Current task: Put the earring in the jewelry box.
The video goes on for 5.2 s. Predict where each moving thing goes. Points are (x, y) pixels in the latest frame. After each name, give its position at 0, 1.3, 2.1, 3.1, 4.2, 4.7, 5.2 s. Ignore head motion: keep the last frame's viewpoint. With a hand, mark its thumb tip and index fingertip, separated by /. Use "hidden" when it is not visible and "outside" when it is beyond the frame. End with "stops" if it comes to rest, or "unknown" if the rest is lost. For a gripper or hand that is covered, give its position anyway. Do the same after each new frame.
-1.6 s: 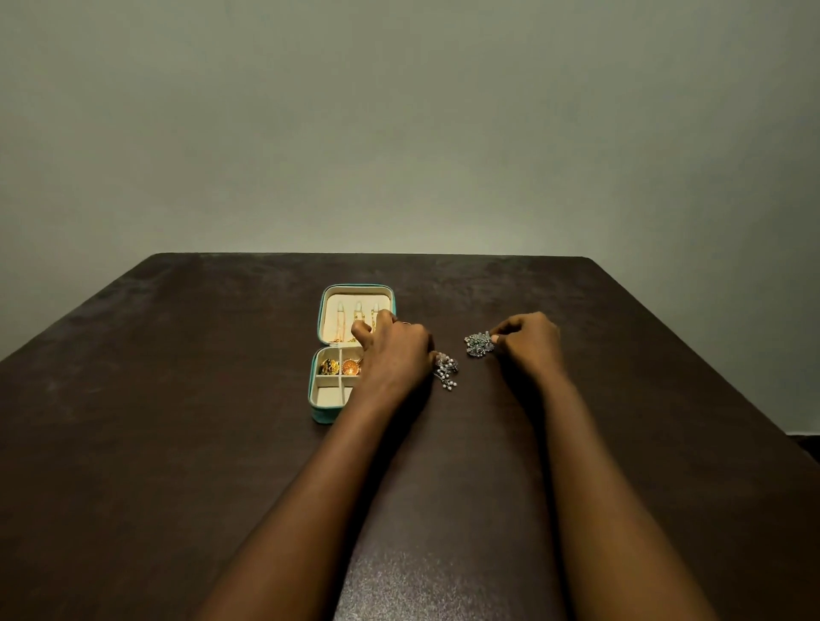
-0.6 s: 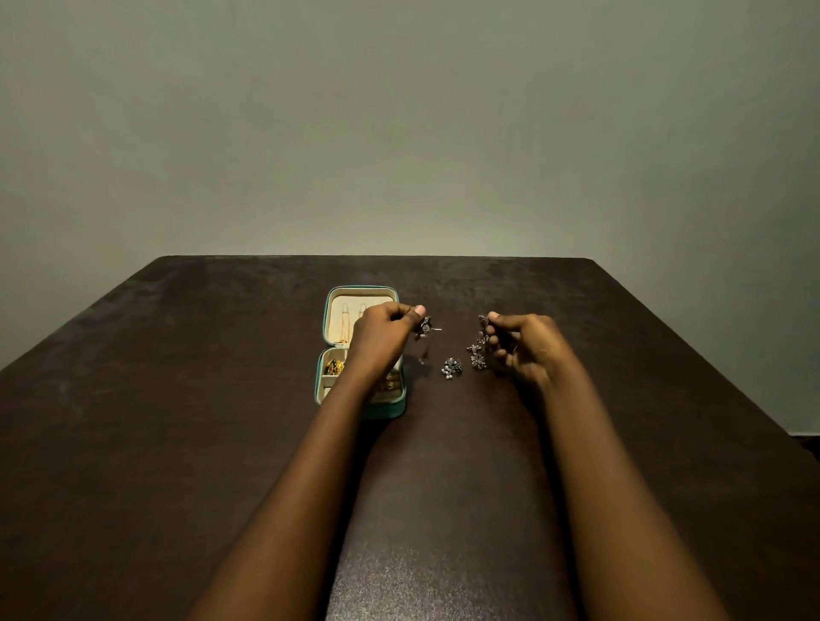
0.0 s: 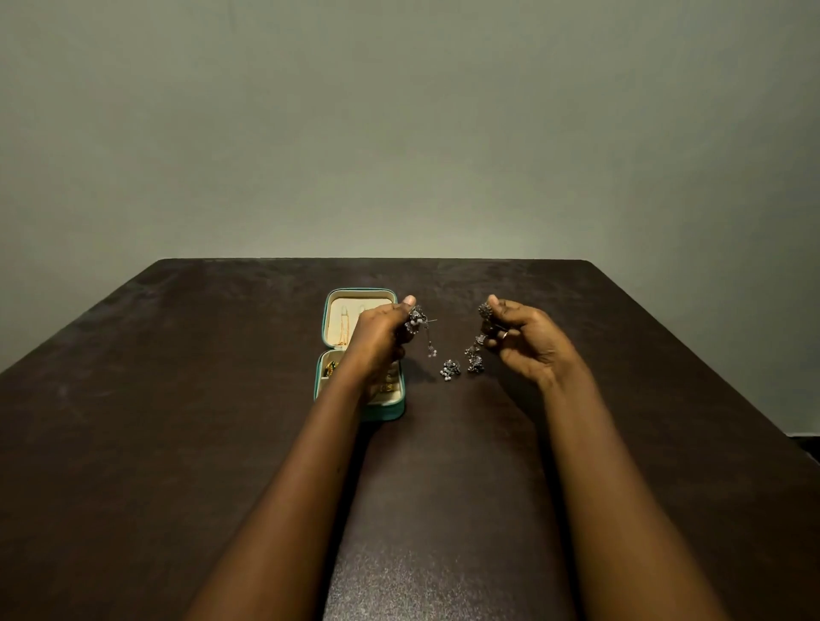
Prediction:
fan-shaped silver earring: (415, 319) (424, 326) (434, 328) (430, 327) (422, 325) (415, 318) (415, 322)
fan-shaped silver earring: (480, 341) (480, 341) (480, 341) (485, 338) (455, 315) (441, 316) (446, 307)
dangling earring with pale beads: (430, 346) (426, 371) stops
dark silver bell-drop earring: (488, 323) (467, 329) (508, 326) (495, 366) stops
left hand: (414, 299)/(402, 317) (426, 314)/(435, 320) (429, 313)/(436, 318) (427, 314)/(434, 312) (418, 312)/(424, 310) (422, 317)/(421, 303) (426, 328)/(427, 308)
right hand: (483, 303)/(487, 306) (460, 307)/(460, 315) (510, 306)/(508, 303) (492, 332)/(494, 332) (460, 330)/(455, 308) (431, 332)/(436, 304) (438, 310)/(434, 297)

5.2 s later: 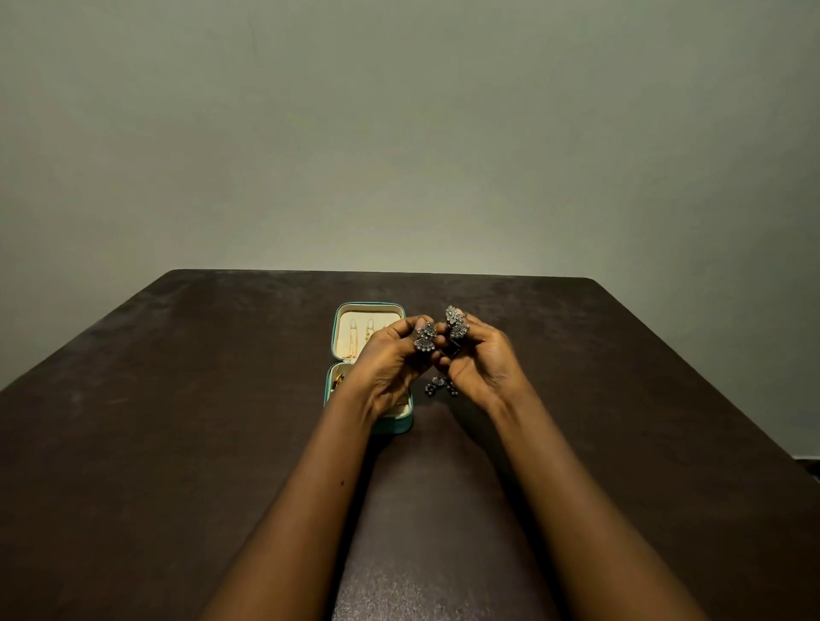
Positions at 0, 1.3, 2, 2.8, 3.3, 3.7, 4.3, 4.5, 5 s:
fan-shaped silver earring: (424, 337) (421, 334) (368, 348) (333, 390) (341, 409) stops
fan-shaped silver earring: (456, 323) (449, 330) (402, 354) (349, 390) (342, 408) stops
left hand: (435, 343)/(436, 323) (431, 343)/(433, 320) (375, 334)/(383, 333) (340, 374)/(342, 374) (337, 385)/(339, 378) (341, 381)/(341, 378) (343, 384)/(340, 387) (342, 379)/(337, 385) (346, 367)/(335, 365)
right hand: (446, 325)/(443, 313) (437, 343)/(441, 318) (406, 346)/(399, 347) (350, 379)/(350, 385) (340, 380)/(342, 378) (361, 382)/(357, 377) (364, 386)/(348, 377) (367, 389)/(347, 379) (482, 351)/(470, 345)

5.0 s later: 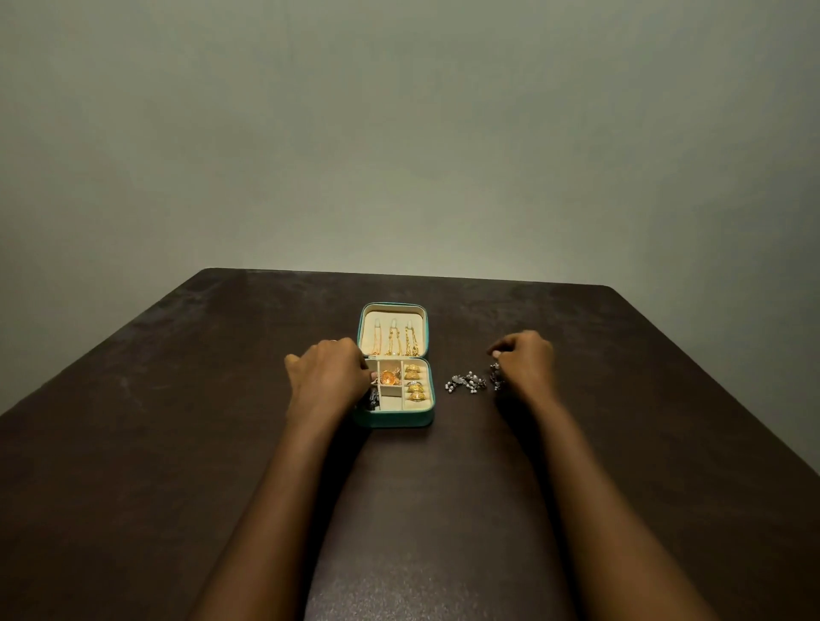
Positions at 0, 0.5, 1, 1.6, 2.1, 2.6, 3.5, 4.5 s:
dangling earring with pale beads: (456, 383) (456, 383) (466, 377) (469, 365) (472, 345) (472, 339) (488, 348) (481, 345)
dark silver bell-drop earring: (495, 376) (495, 376) (500, 376) (514, 350) (504, 344) (505, 339) (493, 346) (492, 334)
left hand: (372, 363)/(362, 360) (449, 352)/(460, 347) (453, 362)/(456, 359) (474, 335)/(463, 351) (473, 315)/(474, 330) (468, 307)/(471, 323) (484, 321)/(487, 334) (475, 319)/(477, 329)
right hand: (501, 352)/(490, 346) (521, 366)/(517, 363) (503, 361)/(505, 371) (517, 336)/(516, 333) (506, 324)/(506, 331) (500, 317)/(504, 322) (491, 315)/(487, 326) (488, 321)/(486, 317)

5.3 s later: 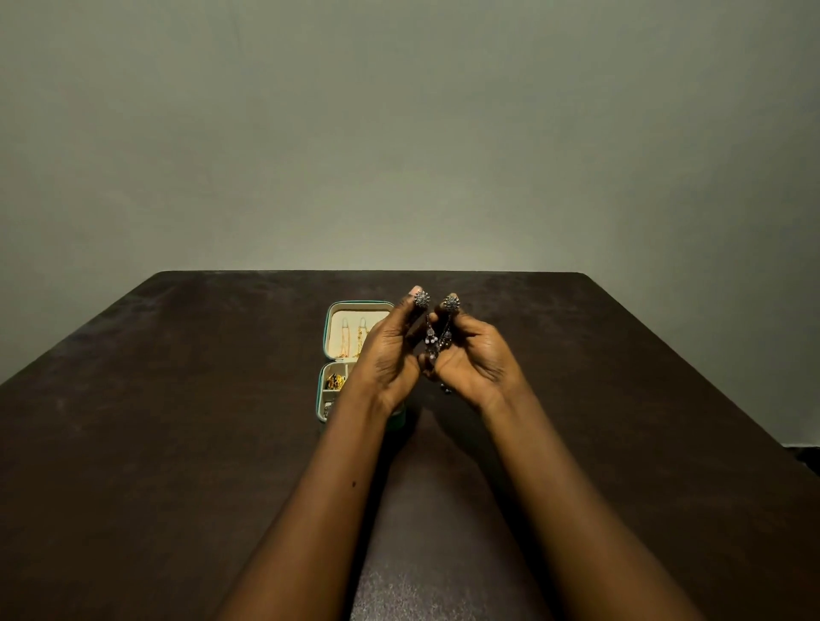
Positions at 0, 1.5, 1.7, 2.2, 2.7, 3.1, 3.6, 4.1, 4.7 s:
dangling earring with pale beads: (425, 320) (430, 339) (431, 339) (427, 332) (427, 331) (440, 345) (448, 352) (440, 346) (437, 340)
dangling earring with pale beads: (451, 383) (451, 383) (451, 383) (443, 372) (442, 333) (455, 334) (454, 341) (454, 353) (469, 329)
dark silver bell-drop earring: (447, 323) (475, 376) stops
left hand: (425, 293)/(440, 301) (428, 312)/(437, 320) (432, 318)/(438, 319) (426, 312)/(431, 306) (426, 312)/(433, 309) (443, 319)/(449, 321) (445, 326)/(453, 326) (435, 325)/(442, 319) (434, 316)/(439, 312)
right hand: (438, 308)/(436, 301) (472, 352)/(478, 366) (460, 373)/(452, 367) (443, 355)/(443, 353) (450, 315)/(455, 312) (456, 318)/(462, 311) (462, 320)/(464, 313) (458, 343)/(456, 336) (477, 305)/(477, 298)

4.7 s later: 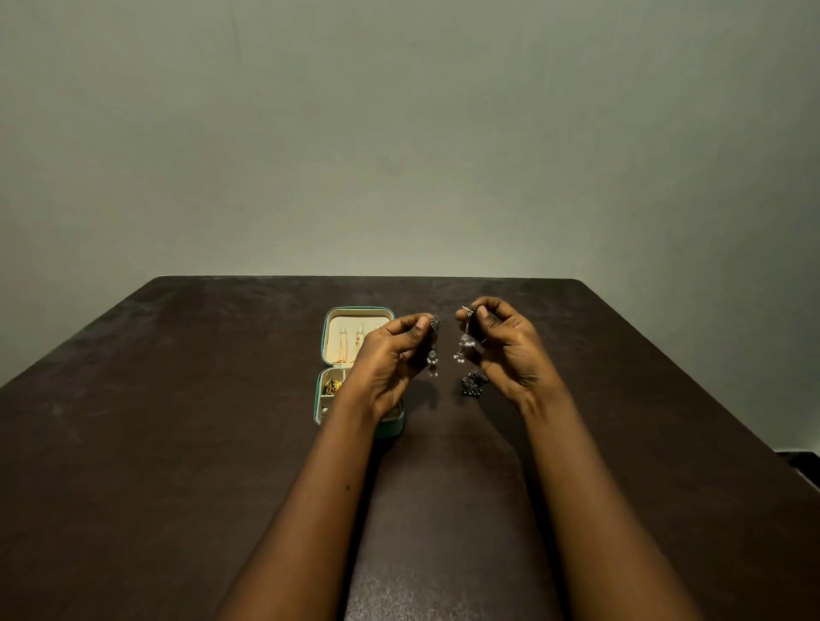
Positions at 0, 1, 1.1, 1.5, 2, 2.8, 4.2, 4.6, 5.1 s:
dangling earring with pale beads: (433, 346) (419, 326) (419, 327) (418, 326) (420, 326) (437, 334) (356, 400) (356, 411) (356, 412)
dangling earring with pale beads: (465, 335) (446, 319) (448, 319) (451, 316) (449, 314) (444, 317) (362, 400) (361, 411) (360, 409)
left hand: (430, 322)/(436, 318) (421, 312)/(427, 305) (420, 312)/(426, 305) (423, 306)/(432, 299) (420, 307)/(430, 299) (431, 316)/(438, 305) (351, 378)/(356, 369) (353, 388)/(353, 381) (360, 373)/(362, 376)
right hand: (472, 312)/(473, 305) (452, 296)/(448, 292) (455, 294)/(449, 293) (464, 287)/(450, 287) (463, 291)/(448, 288) (449, 308)/(444, 291) (368, 394)/(361, 380) (374, 400)/(362, 391) (438, 357)/(441, 342)

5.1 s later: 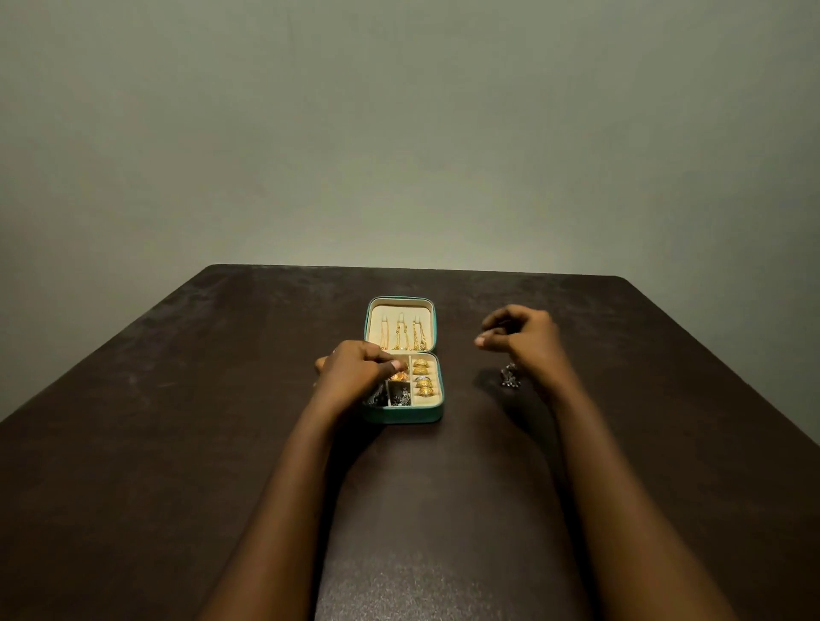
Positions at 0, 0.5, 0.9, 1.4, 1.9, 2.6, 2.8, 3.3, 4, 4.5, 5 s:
dark silver bell-drop earring: (531, 373) (531, 373) (525, 368) (530, 352) (539, 334) (526, 317) (523, 318) (518, 320) (504, 323) (490, 324) (493, 315)
dark silver bell-drop earring: (509, 376) (509, 376) (509, 376) (511, 378) (499, 341) (492, 325) (485, 318) (477, 309) (494, 331) (479, 327) (474, 327)
left hand: (402, 360)/(405, 362) (496, 351)/(500, 350) (496, 360)/(498, 357) (502, 357)/(497, 358) (499, 324)/(502, 327) (482, 300)/(489, 297) (481, 299)/(489, 295) (477, 295)/(491, 289) (492, 312)/(503, 309) (474, 305)/(487, 301) (473, 309)/(485, 305)
right hand: (479, 347)/(483, 333) (524, 353)/(522, 349) (515, 357)/(510, 356) (525, 339)/(523, 340) (540, 327)/(543, 318) (519, 304)/(520, 297) (516, 294)/(520, 292) (511, 298)/(512, 294) (500, 304)/(502, 299) (483, 317)/(503, 296) (488, 315)/(495, 301)

